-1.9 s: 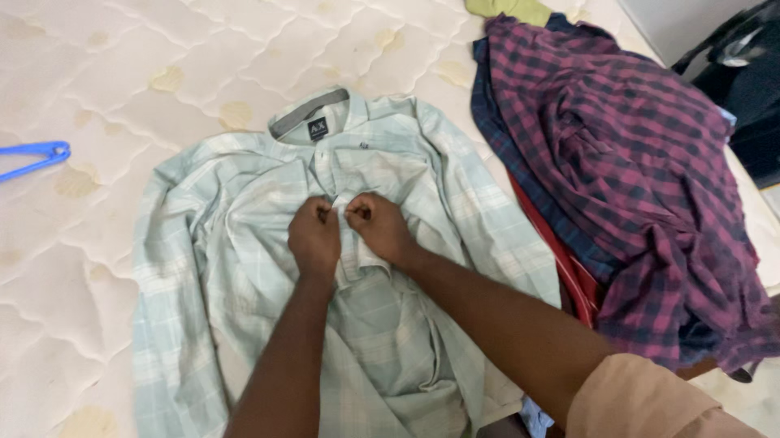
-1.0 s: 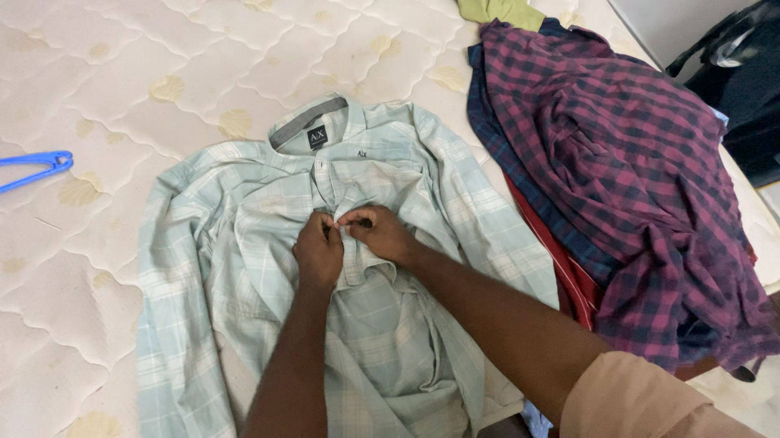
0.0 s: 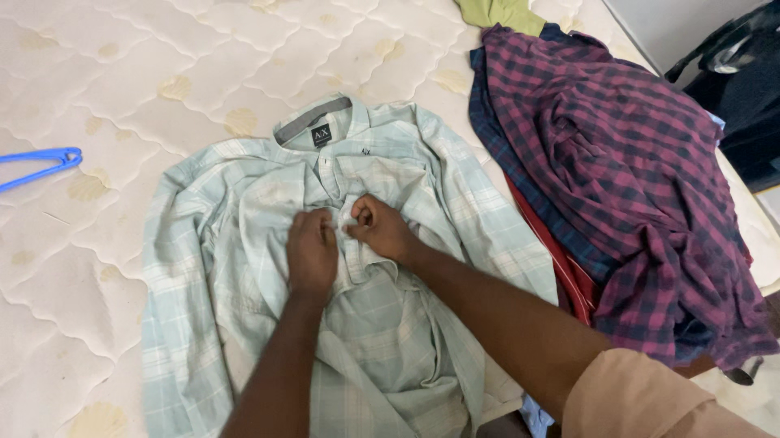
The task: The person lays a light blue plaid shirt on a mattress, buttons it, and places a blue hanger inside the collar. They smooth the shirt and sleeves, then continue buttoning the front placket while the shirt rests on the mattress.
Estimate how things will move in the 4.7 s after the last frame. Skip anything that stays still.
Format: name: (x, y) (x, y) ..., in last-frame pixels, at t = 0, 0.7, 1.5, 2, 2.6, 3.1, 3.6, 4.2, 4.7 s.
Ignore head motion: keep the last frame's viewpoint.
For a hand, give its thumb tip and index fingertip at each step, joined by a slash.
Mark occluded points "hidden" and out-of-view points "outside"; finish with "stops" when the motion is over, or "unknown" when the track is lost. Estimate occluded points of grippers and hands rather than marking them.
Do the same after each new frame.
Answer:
light blue plaid shirt: (351, 286) (363, 290) (369, 292) (377, 294) (394, 307) (406, 316) (393, 310) (401, 312) (380, 309)
left hand: (328, 228)/(327, 214) (278, 248)/(271, 241) (441, 271)/(416, 271) (490, 278)/(483, 269) (599, 358)/(576, 317) (613, 366)/(585, 333) (611, 390)/(602, 336) (396, 330)/(391, 322) (311, 377)/(290, 368)
right hand: (347, 228)/(355, 219) (401, 213)/(407, 205) (458, 277)/(465, 240) (524, 276)/(520, 261) (618, 369)/(623, 354) (636, 386)/(632, 345) (577, 329)/(578, 304) (469, 343)/(467, 320) (333, 386)/(341, 343)

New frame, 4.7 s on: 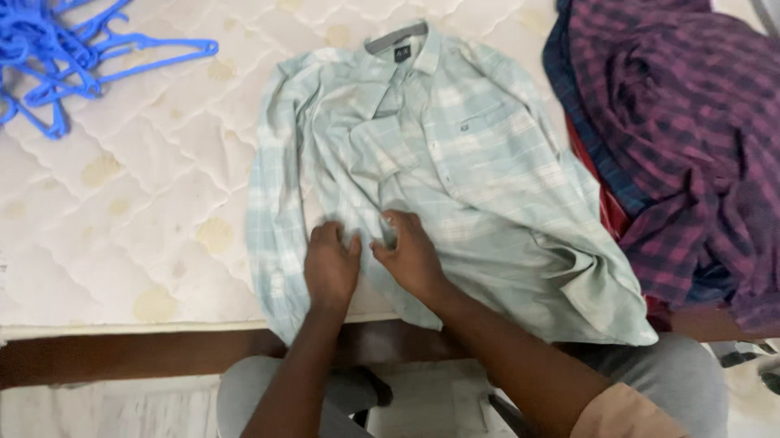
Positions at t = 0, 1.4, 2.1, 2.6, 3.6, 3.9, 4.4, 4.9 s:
light blue plaid shirt: (420, 195) (425, 215) (432, 224) (428, 221) (425, 194) (410, 185) (448, 154) (479, 155)
left hand: (355, 237)/(340, 227) (286, 313)/(277, 310) (424, 286)/(415, 260) (498, 324)/(496, 309) (439, 120)/(426, 111) (428, 89)/(420, 81) (512, 6)/outside outside
right hand: (371, 247)/(384, 215) (308, 378)/(292, 345) (506, 277)/(513, 240) (544, 306)/(545, 278) (500, 227)/(501, 203) (458, 179)/(465, 146) (580, 105)/(584, 102) (655, 54)/(679, 38)

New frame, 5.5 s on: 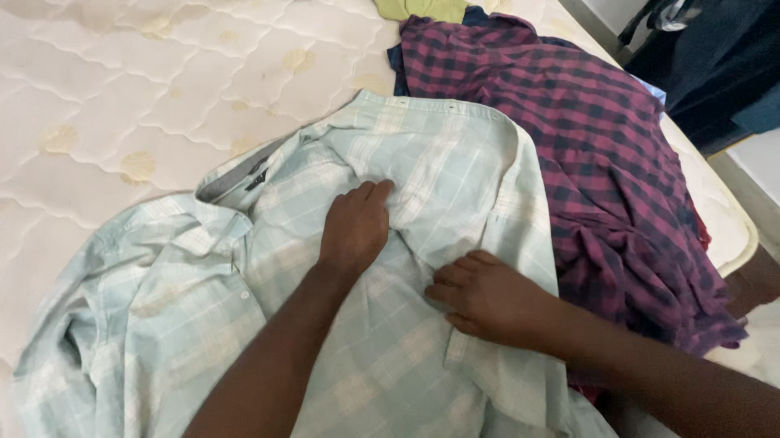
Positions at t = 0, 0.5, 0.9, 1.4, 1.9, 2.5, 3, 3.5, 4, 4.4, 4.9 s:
light blue plaid shirt: (341, 316) (334, 311) (334, 313) (349, 306) (344, 344) (304, 356) (288, 348) (248, 362) (192, 356) (204, 346) (249, 336)
left hand: (382, 207)/(388, 182) (477, 225)/(446, 175) (458, 261)/(446, 228) (568, 333)/(541, 271) (492, 347)/(493, 336) outside/(165, 408) (169, 344)/(117, 324) (27, 390)/(34, 385) outside outside (174, 367)/(151, 340)
right hand: (456, 319)/(431, 294) (522, 325)/(490, 292) (531, 355)/(506, 334) (607, 304)/(613, 286) (472, 330)/(468, 291) (211, 330)/(222, 313) (168, 248)/(199, 220) (101, 221)/(106, 221) outside/(1, 217) outside/(3, 214) (188, 217)/(183, 194)

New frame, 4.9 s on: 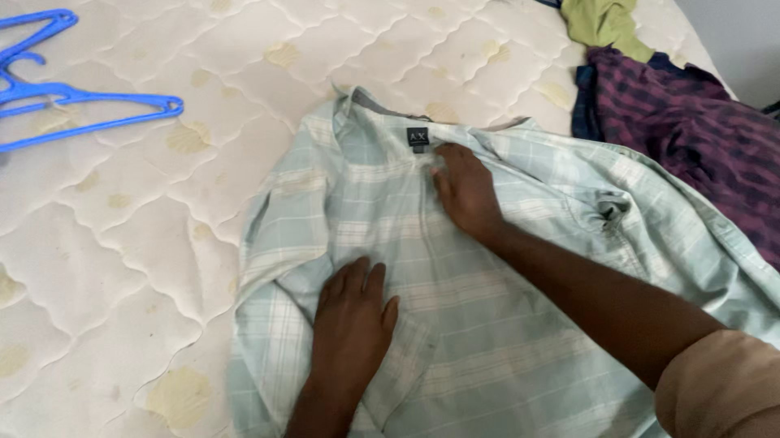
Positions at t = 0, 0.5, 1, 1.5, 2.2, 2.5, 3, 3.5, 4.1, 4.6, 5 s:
light blue plaid shirt: (469, 298) (474, 290) (451, 289) (449, 279) (449, 270) (446, 276) (452, 273) (457, 286) (467, 292) (482, 305) (447, 309)
left hand: (397, 301)/(378, 268) (395, 302)/(378, 268) (431, 143)/(429, 135) (364, 94)/(358, 92) (414, 134)/(405, 102) (441, 166)/(418, 133) (438, 166)/(415, 129) (409, 197)/(385, 161) (379, 319)/(378, 299) (273, 386)/(278, 361) outside
right hand: (434, 171)/(436, 149) (485, 119)/(485, 113) (499, 129)/(502, 121) (527, 115)/(532, 104) (512, 113)/(521, 89) (500, 145)/(512, 119) (513, 144)/(519, 103) (511, 196)/(534, 158) (448, 268)/(457, 224) (383, 273)/(379, 216) (276, 204)/(271, 150)

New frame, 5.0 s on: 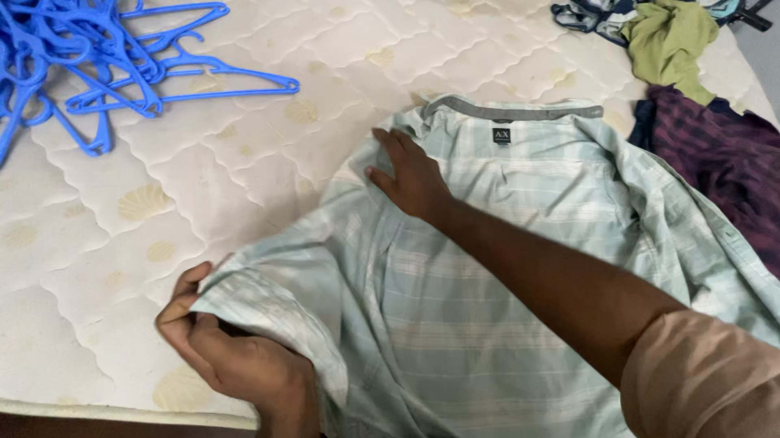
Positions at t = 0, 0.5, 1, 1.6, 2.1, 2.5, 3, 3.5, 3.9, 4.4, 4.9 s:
light blue plaid shirt: (494, 286) (495, 287) (501, 291) (488, 269) stops
blue plastic hanger: (197, 75) (197, 75) (197, 75) (197, 75) (197, 58) (232, 88) (442, 158) (505, 143) (504, 142) (499, 142) (496, 146)
left hand: (210, 308)/(206, 291) (410, 259)/(404, 227) (395, 252)/(376, 221) (266, 216)/(262, 196) (273, 212)/(269, 192) (294, 214)/(288, 192) (369, 242)/(364, 222) (462, 202)/(461, 179) (457, 189)/(454, 156) (457, 187)/(446, 150) (448, 191)/(440, 154)
right hand: (372, 170)/(376, 127) (390, 201)/(384, 163) (425, 247)/(424, 218) (342, 128)/(339, 116) (282, 98)/(270, 64) (309, 115)/(313, 108) (544, 207)/(551, 196) (612, 185)/(616, 169) (605, 172)/(603, 157) (587, 172)/(585, 152) (541, 178)/(558, 155)

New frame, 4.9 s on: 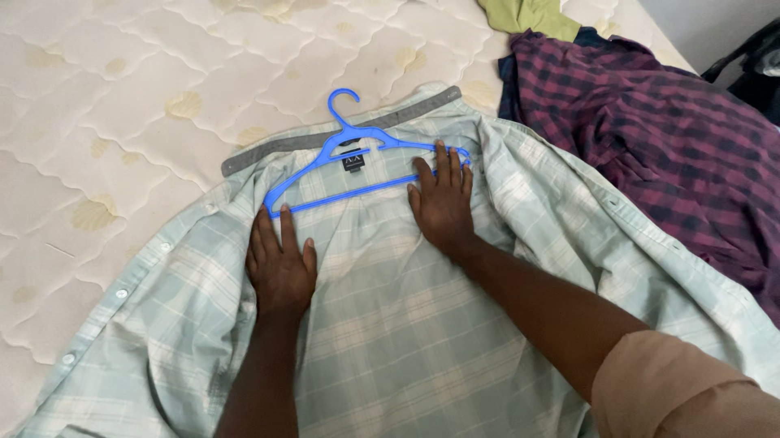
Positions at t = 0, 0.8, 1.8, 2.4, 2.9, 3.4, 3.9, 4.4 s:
light blue plaid shirt: (402, 304) (402, 304) (383, 310) (376, 315) (395, 315) (424, 306) (429, 305) (426, 313)
left hand: (311, 242)/(282, 206) (311, 242)/(280, 207) (133, 351)/(103, 336) (117, 360)/(75, 350) (313, 388)/(300, 348) outside/(441, 366) outside/(473, 400) (291, 371)/(287, 344)
right hand: (411, 189)/(419, 158) (407, 193)/(415, 162) (415, 185)/(422, 151) (254, 205)/(233, 182) (238, 172)/(232, 168) (346, 186)/(337, 166) (349, 197)/(350, 170) (345, 198)/(349, 175)

